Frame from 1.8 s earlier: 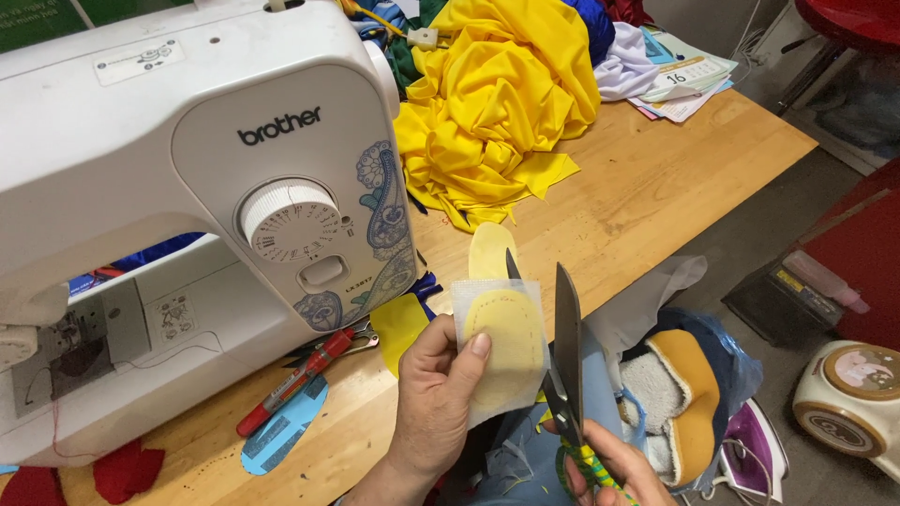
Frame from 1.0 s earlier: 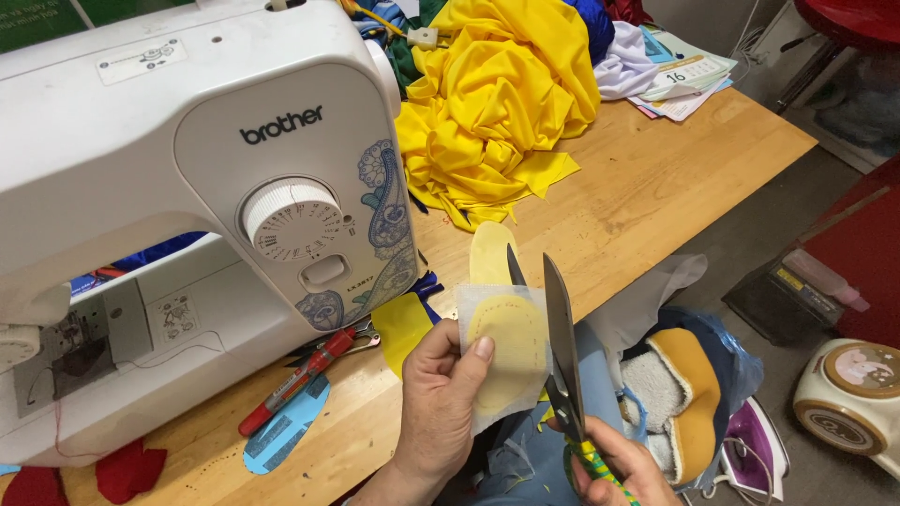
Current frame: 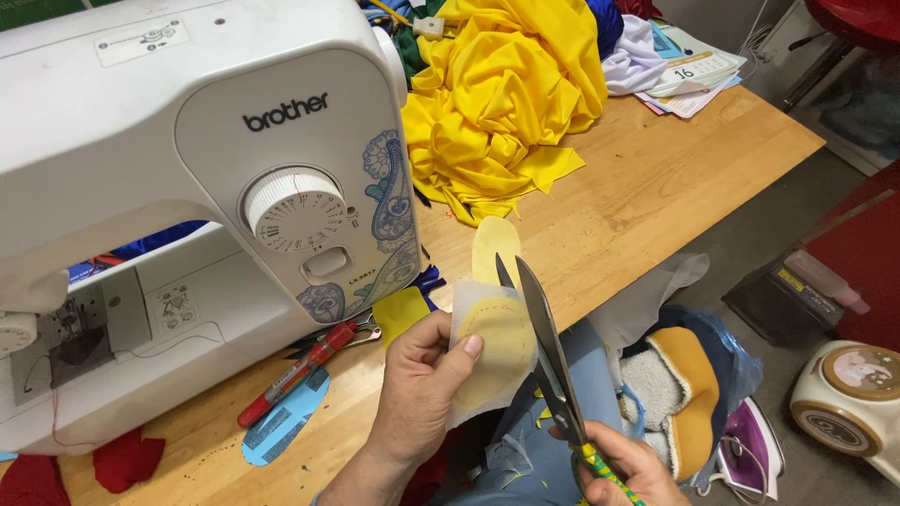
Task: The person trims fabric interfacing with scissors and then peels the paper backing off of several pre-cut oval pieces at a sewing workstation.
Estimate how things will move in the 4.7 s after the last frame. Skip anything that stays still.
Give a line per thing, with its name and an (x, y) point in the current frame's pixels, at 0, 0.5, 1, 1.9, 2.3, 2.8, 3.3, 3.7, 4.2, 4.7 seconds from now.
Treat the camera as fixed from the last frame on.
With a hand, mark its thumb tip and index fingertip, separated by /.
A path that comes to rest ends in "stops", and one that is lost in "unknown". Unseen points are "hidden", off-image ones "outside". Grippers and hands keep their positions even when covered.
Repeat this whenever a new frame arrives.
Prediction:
large scissors with green and yellow handles: (565, 412) (566, 413) (575, 417) (590, 425) (595, 423) (592, 423) (594, 424) (594, 426) (605, 426) (605, 425)
yellow fabric oval with white interfacing: (492, 347) (482, 350) (476, 356) (452, 374) (449, 383) (449, 387) (444, 390) (439, 392) (428, 405) (422, 411)
left hand: (478, 340)/(477, 352) (466, 341)/(460, 358) (466, 348)/(454, 362) (452, 363)/(422, 374) (451, 370)/(426, 384) (451, 372)/(429, 386) (450, 378)/(424, 387) (446, 380)/(424, 389) (438, 391)/(414, 398) (436, 395)/(406, 396)
right hand: (583, 475)/(552, 426) (593, 475)/(557, 435) (611, 484)/(572, 441) (642, 493)/(602, 459) (635, 493)/(602, 457) (660, 485)/(607, 447) (654, 483)/(607, 450) (660, 485)/(613, 452) (669, 477)/(626, 447) (672, 477)/(623, 441)

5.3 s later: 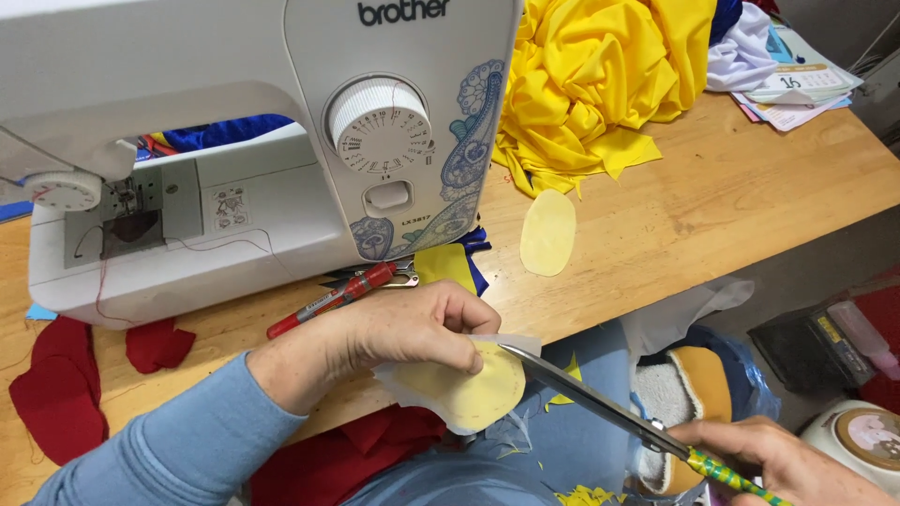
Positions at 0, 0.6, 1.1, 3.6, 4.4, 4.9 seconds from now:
large scissors with green and yellow handles: (640, 429) (642, 428) (637, 431) (610, 430) (595, 425) (593, 422)
yellow fabric oval with white interfacing: (461, 378) (460, 384) (453, 380) (439, 337) (457, 338) (465, 340)
left hand: (476, 366)/(459, 362) (475, 373)/(450, 360) (474, 375)/(466, 368) (445, 339)/(436, 308) (460, 335)/(459, 309) (468, 338)/(474, 316)
right hand: (722, 481)/(662, 444) (716, 479)/(668, 445) (685, 478)/(647, 460) (630, 454)/(612, 465) outside/(593, 446) (617, 488)/(589, 441)

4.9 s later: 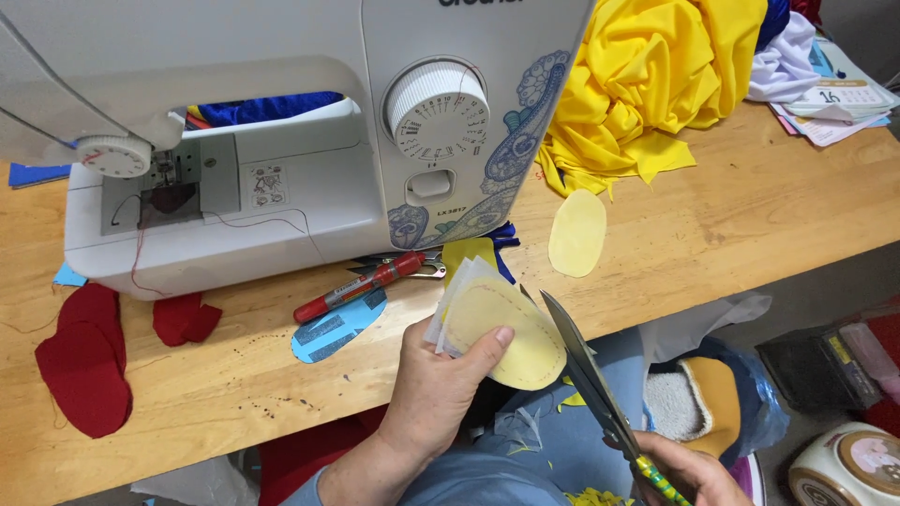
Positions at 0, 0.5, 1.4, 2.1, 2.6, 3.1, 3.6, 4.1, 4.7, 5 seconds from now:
yellow fabric oval with white interfacing: (502, 333) (505, 335) (505, 329) (514, 323) (508, 318) (510, 330) (515, 335) stops
left hand: (507, 331)/(511, 309) (510, 331)/(508, 306) (511, 328)/(512, 309) (482, 329)/(503, 295) (490, 296)/(513, 281) (512, 327)/(522, 307) (518, 329)/(531, 307) (517, 327)/(529, 307) (519, 333)/(531, 312) (517, 326)/(529, 306)
right hand: (636, 492)/(607, 443) (638, 494)/(616, 436) (642, 495)/(613, 441) (632, 490)/(610, 445) outside/(618, 450) outside/(615, 447) (627, 499)/(609, 440) (627, 501)/(607, 443) (626, 494)/(603, 437) (623, 478)/(603, 436)

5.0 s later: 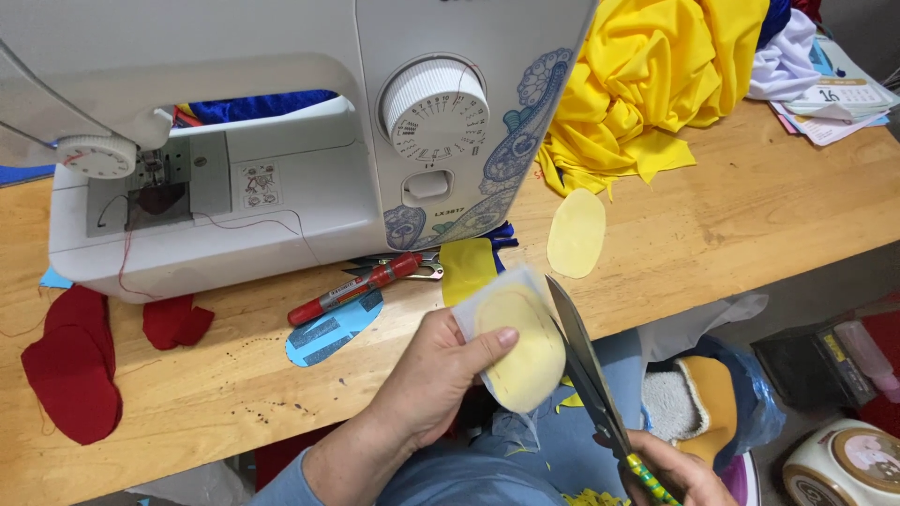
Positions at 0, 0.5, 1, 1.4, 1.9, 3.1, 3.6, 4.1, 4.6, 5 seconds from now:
yellow fabric oval with white interfacing: (516, 344) (513, 330) (514, 334) (516, 343) (515, 347) (516, 350) (502, 353) (491, 355) (498, 361) (505, 367)
left hand: (515, 332)/(527, 312) (508, 321)/(519, 297) (510, 325)/(519, 303) (517, 335)/(527, 318) (516, 336)/(528, 316) (510, 320)/(534, 311) (502, 321)/(524, 322) (494, 319)/(512, 326) (507, 323)/(519, 339) (514, 330)/(505, 360)
right hand: (621, 483)/(601, 440) (621, 478)/(603, 437) (624, 497)/(600, 442) (621, 490)/(605, 438) (625, 492)/(601, 438) (626, 483)/(602, 439) (628, 496)/(600, 448) (630, 505)/(602, 452) (622, 489)/(599, 444) (626, 494)/(605, 439)

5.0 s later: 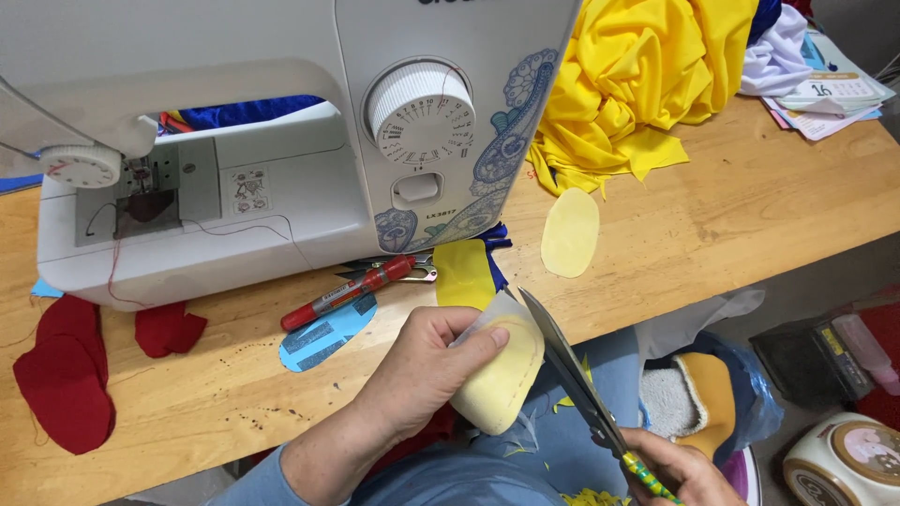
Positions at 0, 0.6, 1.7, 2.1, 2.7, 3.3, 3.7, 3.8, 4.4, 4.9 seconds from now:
yellow fabric oval with white interfacing: (498, 368) (500, 370) (497, 366) (494, 368) (471, 370) (478, 377) (469, 380) (468, 379) (462, 382) (453, 378)
left hand: (507, 331)/(499, 362) (509, 332)/(510, 360) (505, 329)/(509, 352) (501, 333)/(499, 359) (484, 334)/(487, 356) (498, 346)/(488, 373) (492, 352)/(467, 376) (491, 352)/(468, 377) (490, 357)/(477, 379) (485, 353)/(475, 373)

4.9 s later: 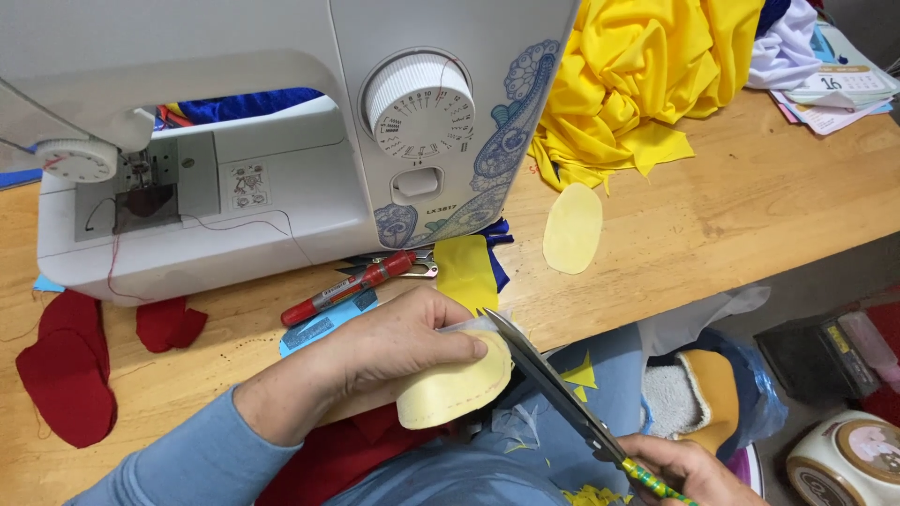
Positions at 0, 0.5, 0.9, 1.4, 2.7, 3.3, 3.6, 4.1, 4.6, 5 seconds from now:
large scissors with green and yellow handles: (591, 430) (590, 432) (593, 434) (594, 434) (591, 437) (587, 433) (581, 423) (577, 413) stops
yellow fabric oval with white interfacing: (454, 375) (447, 373) (445, 371) (439, 369) (448, 322) (462, 327) (465, 323) (473, 328) (470, 326) (465, 324)
left hand: (487, 350)/(477, 370) (479, 352)/(471, 373) (477, 356)/(451, 371) (473, 355)/(454, 370) (446, 332)/(442, 286) (479, 326)/(470, 290) (481, 322)/(469, 285) (493, 328)/(480, 293) (489, 325)/(479, 290) (485, 322)/(482, 292)
right hand: (630, 503)/(600, 449) outside/(601, 451) outside/(594, 454) (646, 500)/(606, 452) (640, 503)/(599, 457) (614, 503)/(584, 454) (602, 491)/(576, 442) (609, 482)/(578, 432) (600, 478)/(575, 432) (606, 476)/(584, 434)

